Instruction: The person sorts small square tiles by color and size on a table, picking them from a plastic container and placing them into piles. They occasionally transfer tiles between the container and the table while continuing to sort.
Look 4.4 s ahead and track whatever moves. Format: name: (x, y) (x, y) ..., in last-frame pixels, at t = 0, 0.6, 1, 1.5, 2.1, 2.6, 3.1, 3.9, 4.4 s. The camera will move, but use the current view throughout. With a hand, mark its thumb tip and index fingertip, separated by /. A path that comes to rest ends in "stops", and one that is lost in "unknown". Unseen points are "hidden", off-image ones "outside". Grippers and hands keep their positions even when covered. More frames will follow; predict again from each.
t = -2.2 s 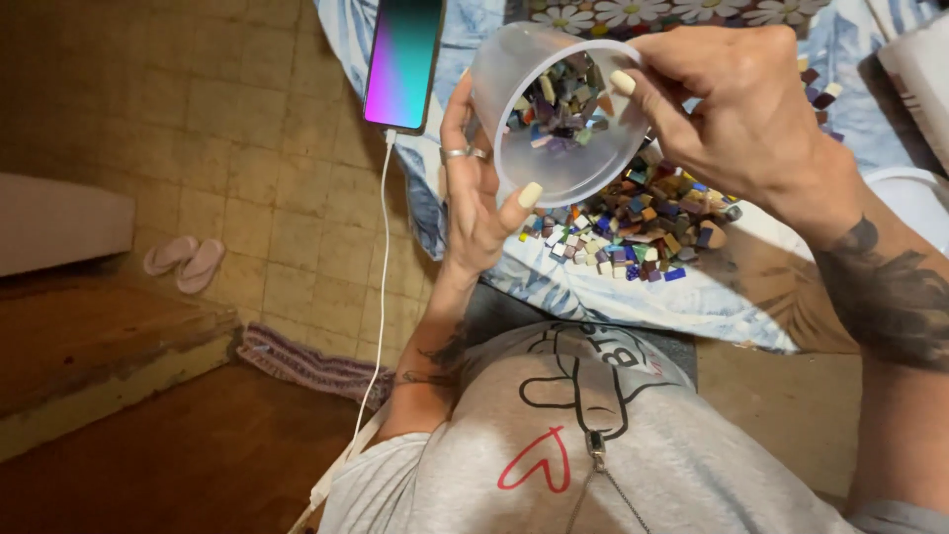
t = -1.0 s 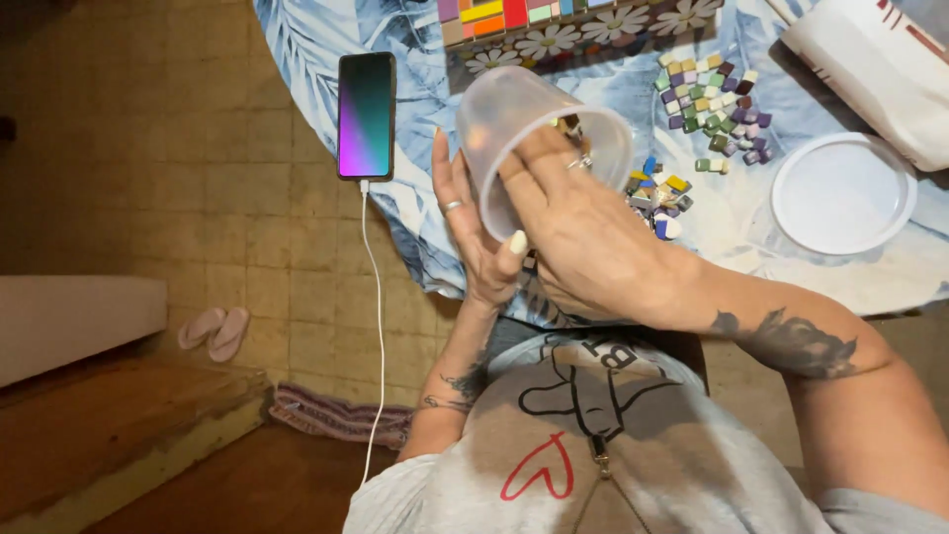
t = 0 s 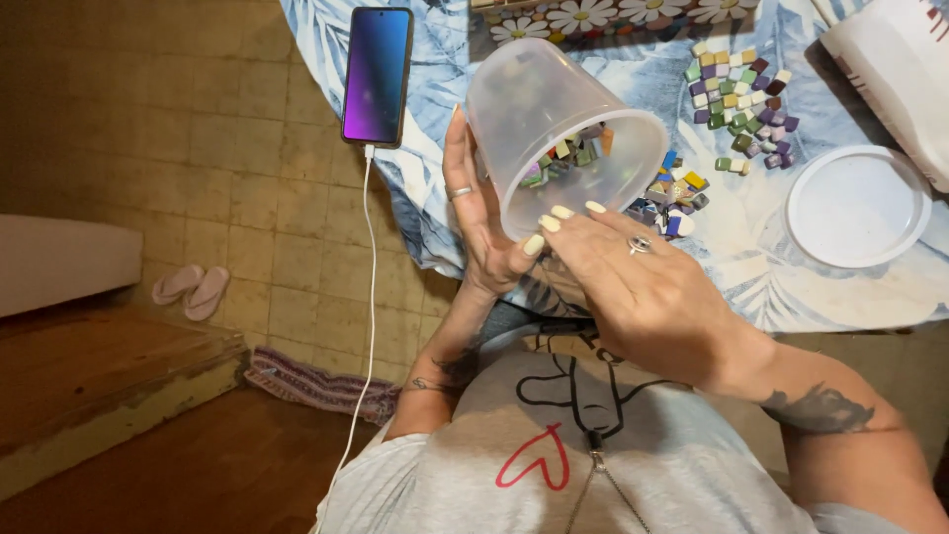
clear plastic container of tiles: (560, 136) (566, 145) (555, 140) (578, 132) (573, 137) (581, 127) (589, 149) (588, 147) (436, 84)
left hand: (536, 239)/(457, 116) (554, 259)/(461, 130) (555, 250)/(448, 141) (557, 253)/(504, 178) (502, 268)/(475, 110) (541, 239)/(486, 101) (546, 264)/(492, 95) (549, 256)/(483, 99) (382, 158)/(371, 81)
right hand: (589, 263)/(551, 234) (614, 125)/(632, 115) (555, 148)/(577, 148) (659, 102)/(622, 69) (618, 117)/(590, 82) (645, 103)/(633, 61) (609, 94)/(589, 88) (587, 99)/(571, 74) (706, 99)/(705, 73)

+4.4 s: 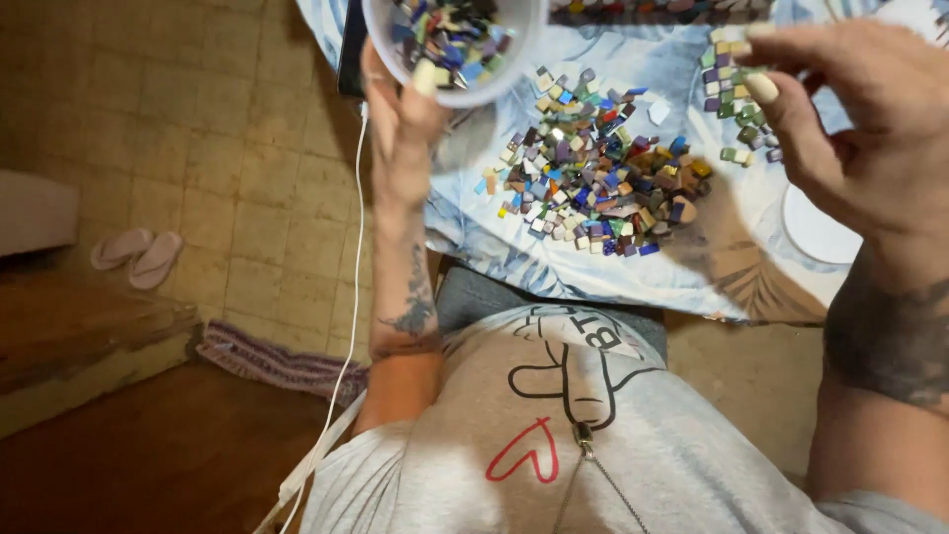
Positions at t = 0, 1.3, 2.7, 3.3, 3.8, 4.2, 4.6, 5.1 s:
clear plastic container of tiles: (452, 33) outside stops
small purple tile: hidden hidden hidden hidden hidden (614, 70) (635, 54) (635, 61)
small purple tile: hidden hidden hidden hidden hidden (566, 80) (593, 20) (591, 19)
left hand: (399, 102)/(382, 21) (474, 140)/(485, 125) (539, 128)/(527, 121) (526, 136)/(519, 132) (534, 129)/(523, 119) (564, 92)/(568, 72) (597, 33)/outside (582, 33)/outside
right hand: (750, 67)/(751, 39) (577, 169)/(563, 149) (574, 103)/(559, 97) (584, 94)/(579, 81) (586, 102)/(585, 72) (617, 90)/(622, 58) (633, 70)/(639, 30) (629, 77)/(632, 42)

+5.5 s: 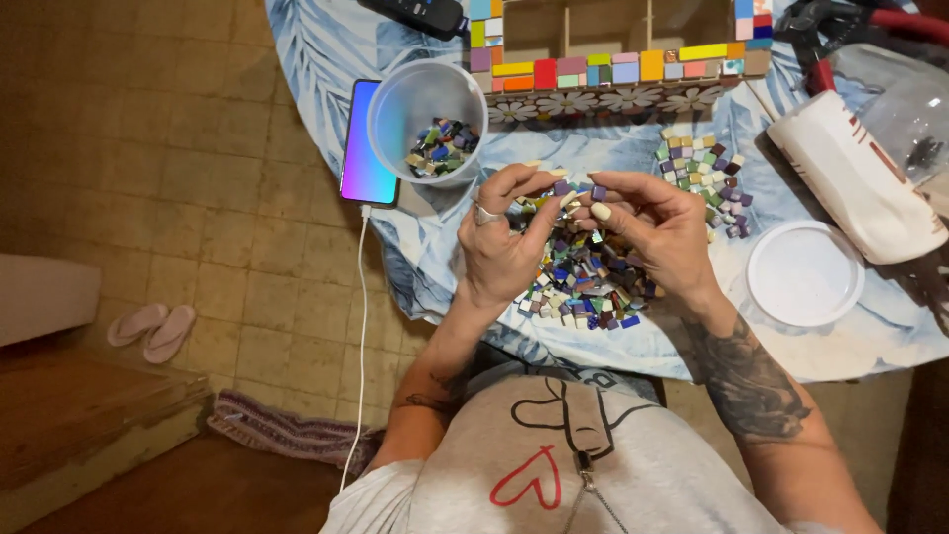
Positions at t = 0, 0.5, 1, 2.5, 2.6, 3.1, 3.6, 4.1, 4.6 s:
left hand: (560, 193)/(532, 167) (484, 226)/(489, 221) (473, 224)/(476, 212) (509, 245)/(509, 235) (512, 245)/(513, 234) (478, 245)/(474, 226) (461, 262)/(469, 258) (478, 251)/(471, 241) (490, 250)/(485, 235)
right hand: (595, 210)/(597, 176) (727, 192)/(727, 177) (646, 209)/(636, 199) (619, 222)/(607, 206) (627, 233)/(620, 212) (727, 222)/(726, 202) (601, 251)/(603, 228) (537, 285)/(534, 269) (557, 266)/(553, 255)

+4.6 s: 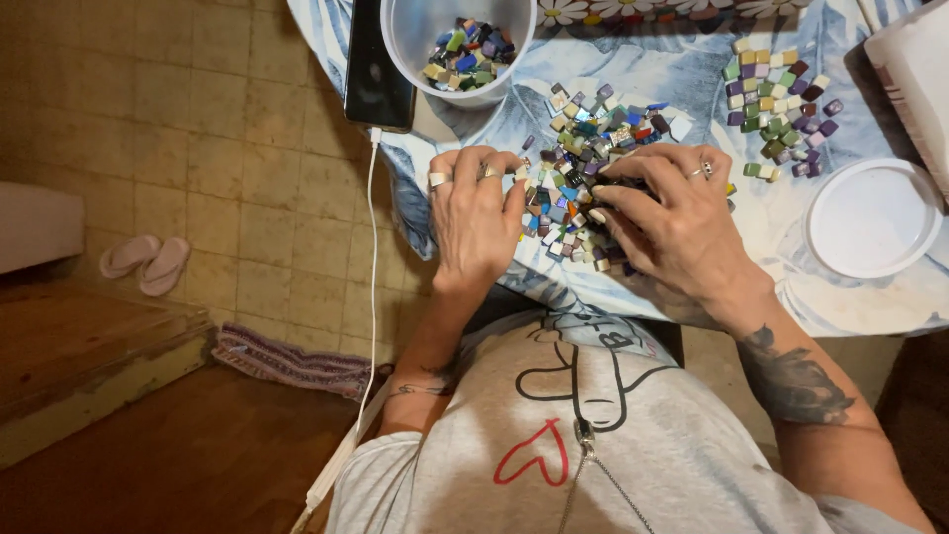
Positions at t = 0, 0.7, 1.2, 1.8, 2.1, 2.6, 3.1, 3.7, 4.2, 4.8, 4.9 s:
small cream tile: hidden hidden (625, 141) (630, 137) (604, 143) hidden hidden hidden hidden hidden hidden
small white tile: hidden hidden (637, 144) (668, 138) (698, 132) hidden hidden hidden hidden hidden hidden
left hand: (521, 184)/(517, 167) (588, 195)/(598, 175) (622, 151)/(624, 123) (635, 156)/(636, 115) (605, 167)/(606, 127) (517, 178)/(515, 149) (530, 214)/(532, 211) (539, 222)/(530, 212) (564, 210)/(568, 214) (518, 186)/(517, 180) (507, 201)/(503, 193)
right hand: (603, 205)/(599, 192) (604, 180)/(595, 158) (641, 160)/(656, 130) (661, 152)/(710, 101) (706, 136)/(727, 112) (818, 149)/(820, 129) (568, 247)/(562, 212) (593, 238)/(596, 212) (592, 230)/(599, 200) (606, 229)/(605, 222) (585, 229)/(584, 224)

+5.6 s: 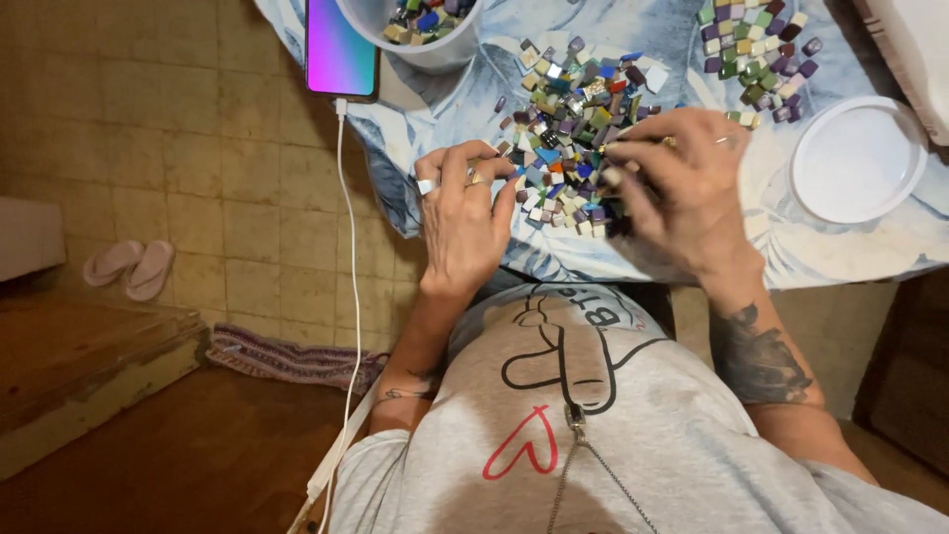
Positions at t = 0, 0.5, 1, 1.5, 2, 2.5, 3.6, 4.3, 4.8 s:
small pale grey tile: hidden hidden hidden (626, 130) (630, 135) (667, 128) (803, 121) hidden hidden
left hand: (509, 178)/(508, 172) (506, 169)/(502, 161) (500, 162)/(493, 158) (520, 162)/(514, 158) (494, 143)/(488, 138) (511, 144)/(507, 135) (538, 132)/(541, 132) (535, 153)/(537, 153) (502, 180)/(498, 162)
right hand: (617, 172)/(615, 156) (582, 158)/(582, 143) (595, 145)/(596, 139) (616, 136)/(631, 129) (629, 136)/(664, 108) (667, 137)/(714, 91) (800, 125)/(873, 98) (812, 145)/(833, 105) (664, 177)/(672, 155)

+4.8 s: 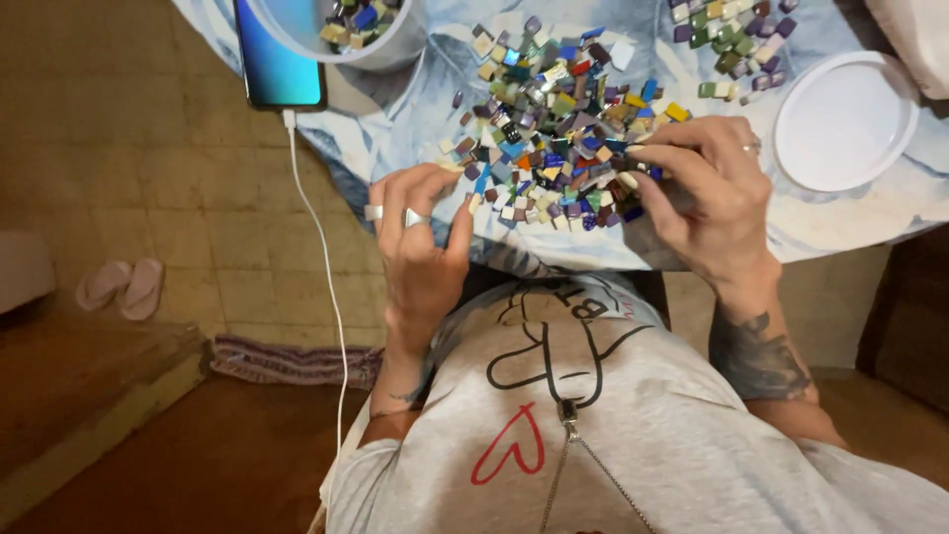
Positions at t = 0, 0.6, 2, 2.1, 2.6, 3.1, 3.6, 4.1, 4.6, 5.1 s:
left hand: (462, 193)/(454, 176) (453, 191)/(447, 174) (474, 197)/(471, 192) (472, 198)/(470, 192) (517, 221)/(503, 223) (495, 204)/(492, 197) (480, 195)/(487, 185) (431, 161)/(443, 158) (444, 164)/(462, 151) (472, 146)/(478, 147)
right hand: (634, 173)/(641, 149) (600, 163)/(623, 148) (533, 192)/(543, 179) (577, 157)/(574, 154) (598, 182)/(626, 143) (579, 192)/(606, 155) (541, 198)/(548, 183) (509, 189)/(497, 170) (534, 169)/(517, 135) (544, 174)/(537, 148)

